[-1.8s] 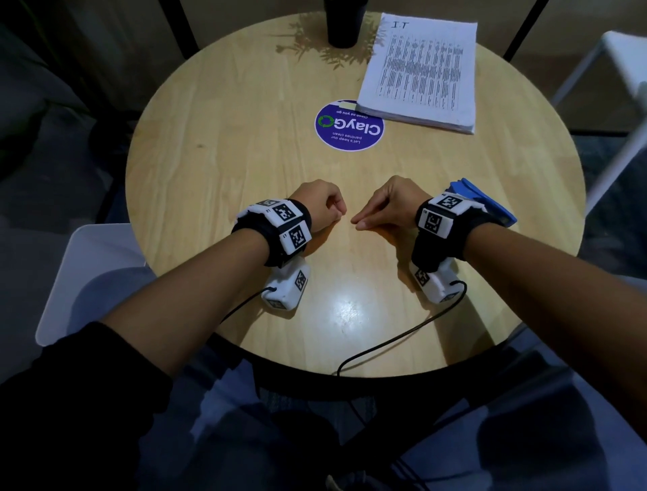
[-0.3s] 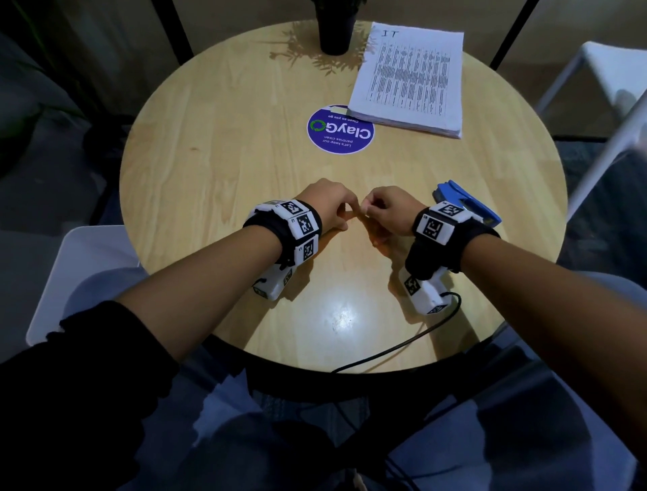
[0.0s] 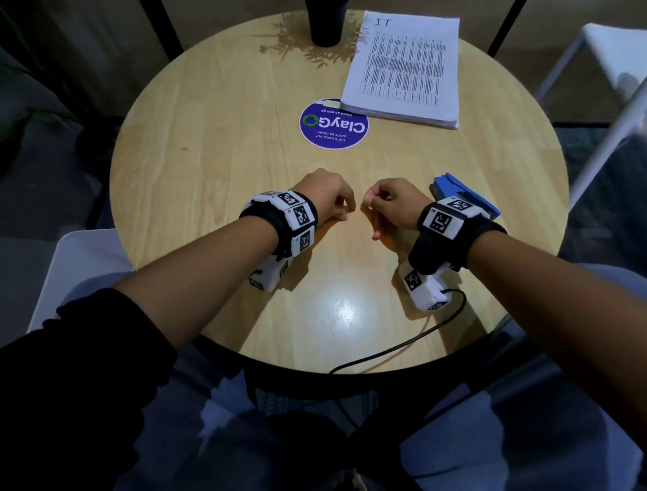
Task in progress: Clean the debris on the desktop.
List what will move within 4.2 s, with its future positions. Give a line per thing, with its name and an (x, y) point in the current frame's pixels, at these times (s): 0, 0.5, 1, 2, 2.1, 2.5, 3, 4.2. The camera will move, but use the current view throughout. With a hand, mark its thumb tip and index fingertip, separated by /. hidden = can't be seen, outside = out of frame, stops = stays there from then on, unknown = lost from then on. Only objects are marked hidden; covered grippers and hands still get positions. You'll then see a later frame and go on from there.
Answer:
left hand: (349, 213)/(354, 204) (345, 213)/(348, 210) (352, 220)/(347, 211) (345, 218)/(342, 208) (345, 216)/(342, 209) (346, 213)/(340, 211) (335, 212)/(335, 212) (340, 215)/(338, 215)

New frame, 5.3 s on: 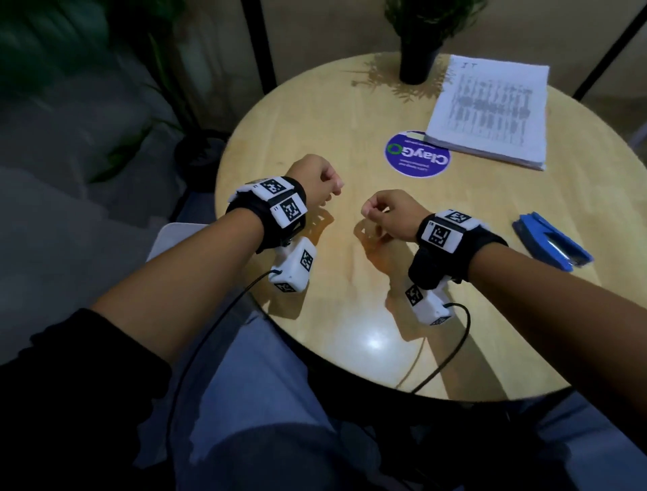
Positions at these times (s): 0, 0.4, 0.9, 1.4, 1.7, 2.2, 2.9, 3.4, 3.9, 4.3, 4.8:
tiny debris scraps: (365, 212) (226, 193) hidden hidden hidden hidden hidden hidden hidden hidden hidden
left hand: (339, 178)/(340, 189) (195, 190)/(195, 200) (165, 246)/(160, 246) (163, 267)/(158, 262) (165, 264)/(161, 266) (149, 274)/(162, 258) (257, 196)/(268, 168) (368, 281)/(349, 231) (411, 291)/(383, 234) (393, 247)/(386, 235) (401, 253)/(391, 245)
right hand: (365, 208)/(365, 215) (229, 187)/(228, 196) (171, 227)/(171, 228) (176, 234)/(175, 238) (174, 235)/(179, 236) (180, 229)/(167, 228) (345, 212)/(335, 218) (456, 274)/(445, 234) (423, 279)/(414, 239) (416, 247)/(406, 237) (399, 249)/(396, 242)

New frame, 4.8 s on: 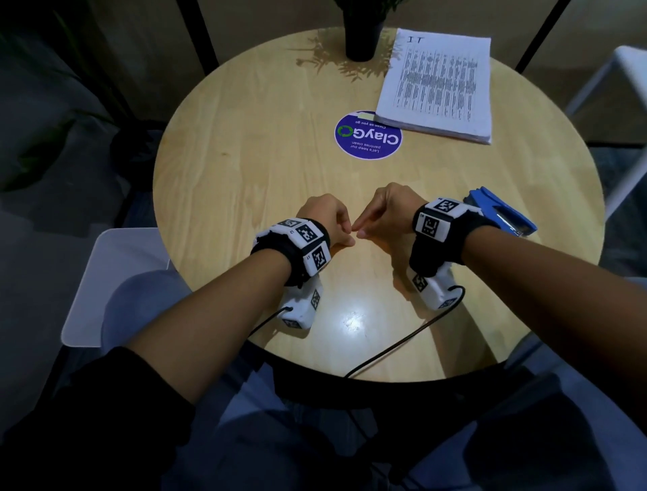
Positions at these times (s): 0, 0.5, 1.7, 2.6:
left hand: (357, 239)/(347, 232) (354, 236)/(346, 233) (115, 211)/(124, 211) (82, 271)/(92, 271)
right hand: (355, 236)/(351, 229) (356, 235)/(359, 234) (181, 202)/(172, 213) (88, 245)/(106, 243)

